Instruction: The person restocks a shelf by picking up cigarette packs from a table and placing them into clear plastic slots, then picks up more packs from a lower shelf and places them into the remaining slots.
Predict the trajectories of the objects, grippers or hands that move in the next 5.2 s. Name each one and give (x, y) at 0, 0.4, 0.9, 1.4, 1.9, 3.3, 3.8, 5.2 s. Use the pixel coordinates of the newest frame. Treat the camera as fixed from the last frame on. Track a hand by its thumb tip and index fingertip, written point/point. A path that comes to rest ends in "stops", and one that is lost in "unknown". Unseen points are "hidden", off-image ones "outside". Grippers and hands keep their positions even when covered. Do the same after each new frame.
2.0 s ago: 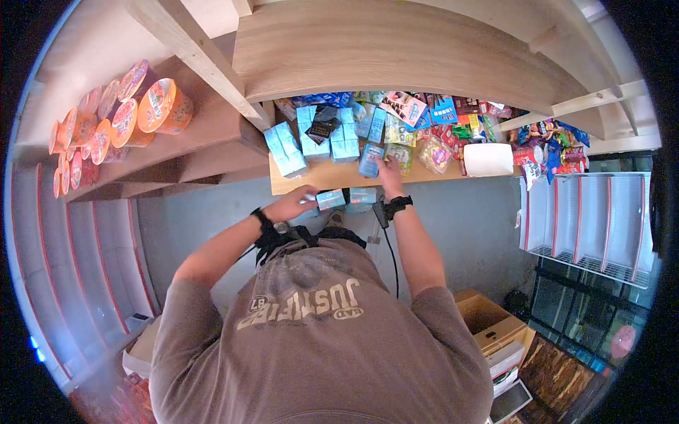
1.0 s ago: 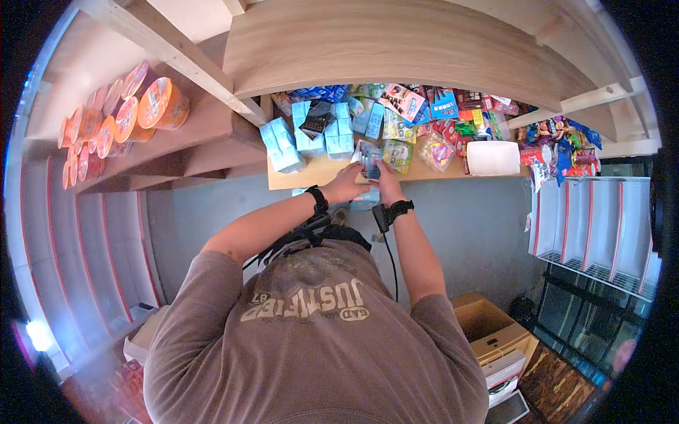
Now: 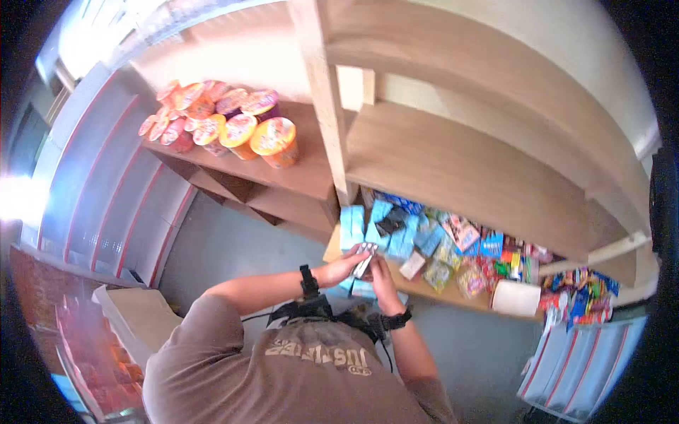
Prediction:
light blue cigarette pack: (365, 262) (308, 245) (220, 236) (211, 214) (225, 6) outside outside outside
light blue cigarette pack: (363, 261) (299, 246) (207, 236) (187, 203) (188, 148) (180, 125) (185, 127) (182, 131)
light blue cigarette pack: (360, 261) (294, 247) (203, 236) (184, 206) (182, 150) (178, 124) (182, 126) (179, 130)
left hand: (367, 251)/(374, 246) (295, 242)/(307, 234) (203, 242)/(213, 230) (189, 213)/(195, 191) (189, 152)/(199, 137) (178, 131)/(189, 121) (183, 132)/(196, 118) (179, 135)/(191, 126)
right hand: (373, 258)/(367, 257) (309, 244)/(315, 228) (220, 231)/(222, 220) (197, 210)/(203, 203) (200, 14)/(205, 1) outside outside (194, 2)/outside

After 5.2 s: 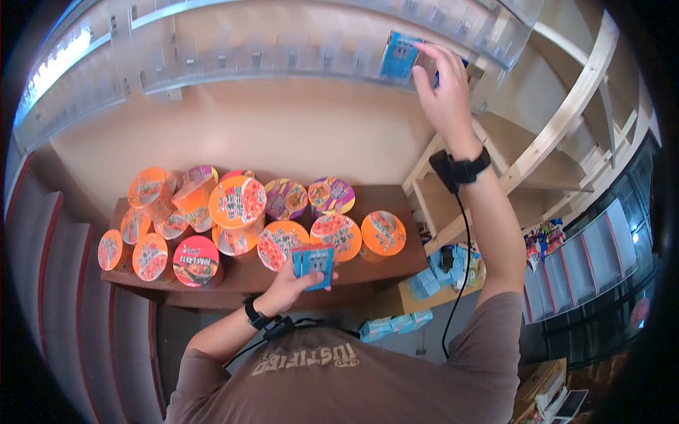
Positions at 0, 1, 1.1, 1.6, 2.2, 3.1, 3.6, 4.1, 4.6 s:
light blue cigarette pack: (315, 266) (385, 230) (385, 230) stops
left hand: (322, 274)/(325, 253) (338, 214)/(349, 177) (349, 176)/(357, 138) (379, 39)/(384, 24) (390, 38)/(386, 42) (387, 49)/(380, 50) (382, 42)/(377, 39) (385, 42)/(392, 31) (388, 48)/(391, 30)
right hand: (418, 69)/(417, 46) (389, 229)/(392, 222) (392, 225)/(398, 211) (422, 61)/(427, 36) (418, 61)/(418, 37) (415, 53)/(412, 40) (416, 46)/(407, 37) (421, 52)/(415, 37) (430, 59)/(423, 41)

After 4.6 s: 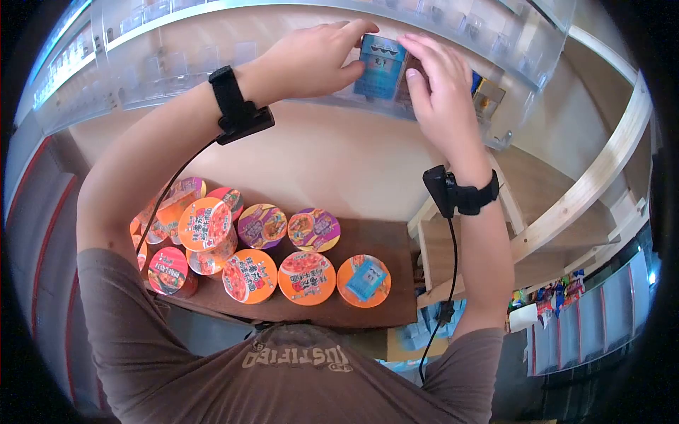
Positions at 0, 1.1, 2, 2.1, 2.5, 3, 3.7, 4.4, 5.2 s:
light blue cigarette pack: (380, 68) (360, 76) stops
light blue cigarette pack: (367, 279) (378, 274) (357, 40) (353, 41) (335, 54) (327, 60) (332, 59) stops
left hand: (359, 58)/(366, 33) (338, 286)/(362, 264) (320, 48)/(320, 44) (319, 48)/(319, 43) (319, 47)/(317, 40) (309, 47)/(318, 39) (307, 37)/(322, 30) (310, 52)/(334, 26) (319, 60)/(338, 23)
right hand: (416, 70)/(404, 43) (374, 290)/(387, 253) (376, 45)/(385, 17) (370, 47)/(377, 18) (354, 49)/(344, 27) (350, 49)/(337, 35) (358, 45)/(344, 25) (373, 50)/(360, 21) (397, 64)/(388, 28)

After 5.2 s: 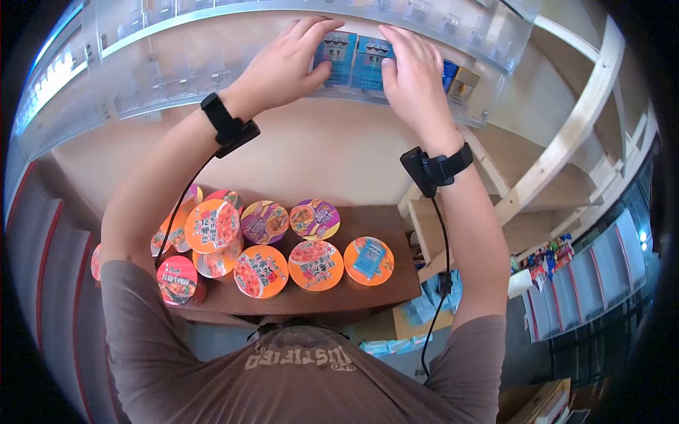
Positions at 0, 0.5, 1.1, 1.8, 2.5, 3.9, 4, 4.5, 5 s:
light blue cigarette pack: (369, 259) (369, 259) (369, 259) (372, 260) (406, 277) (309, 47) (305, 44) (302, 48) (294, 52)
left hand: (324, 60)/(341, 27) (323, 157)/(344, 125) (344, 275)/(372, 248) (351, 273)/(367, 254) (393, 296)/(404, 268) (274, 48)/(278, 46) (273, 48)/(276, 47) (282, 50)/(282, 46) (279, 47)/(275, 43)
right hand: (392, 61)/(384, 32) (430, 173)/(438, 148) (409, 310)/(413, 300) (456, 316)/(456, 309) (442, 305)/(443, 294) (314, 46)/(327, 30) (310, 43)/(323, 26) (308, 45)/(307, 28) (307, 41)/(293, 24)

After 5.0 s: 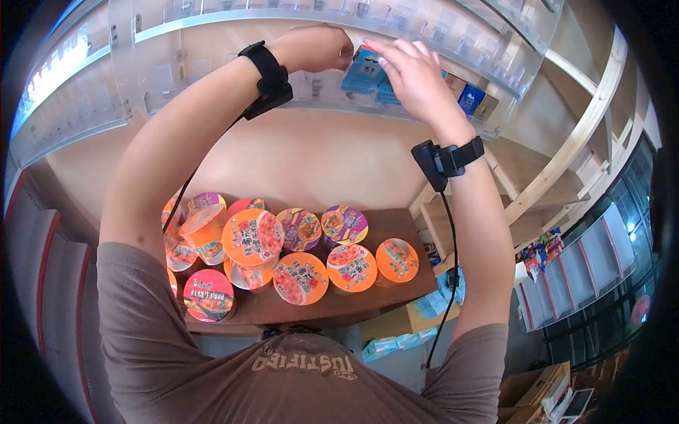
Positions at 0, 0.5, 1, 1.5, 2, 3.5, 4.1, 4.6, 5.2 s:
left hand: (342, 61)/(336, 56) (342, 62)/(339, 58) (342, 43)/(353, 38) (345, 52)/(354, 43) (360, 55)/(364, 43) (355, 295)/(367, 282) (373, 336)/(371, 334) (329, 367)/(329, 372) (309, 403)/(308, 406)
right hand: (381, 63)/(370, 44) (380, 64)/(368, 49) (389, 64)/(379, 47) (384, 68)/(376, 51) (409, 67)/(403, 49) (416, 309)/(411, 317) (441, 311)/(442, 324) (456, 300)/(456, 300) (448, 277)/(460, 266)

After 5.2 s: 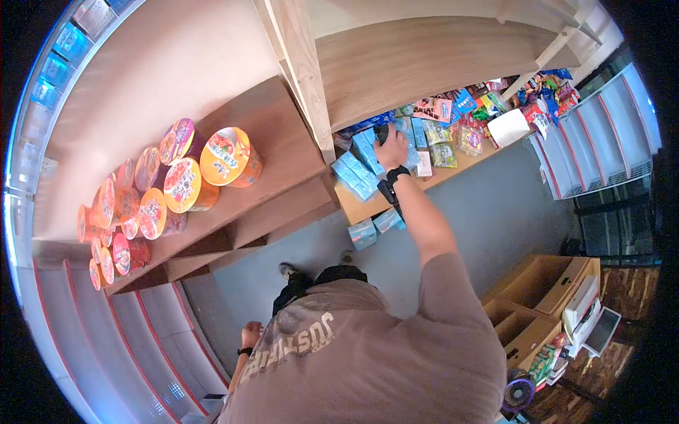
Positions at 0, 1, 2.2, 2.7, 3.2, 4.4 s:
black cigarette pack: (382, 134) (292, 244) (116, 297) (31, 180) hidden hidden
left hand: (257, 321)/(260, 323) (285, 258)/(284, 251) (112, 313)/(109, 299) (31, 224)/(27, 211) (30, 133)/(27, 122) (35, 119)/(38, 112)
right hand: (376, 143)/(392, 123) (293, 259)/(285, 225) (126, 297)/(119, 281) (29, 180)/(24, 164) unknown

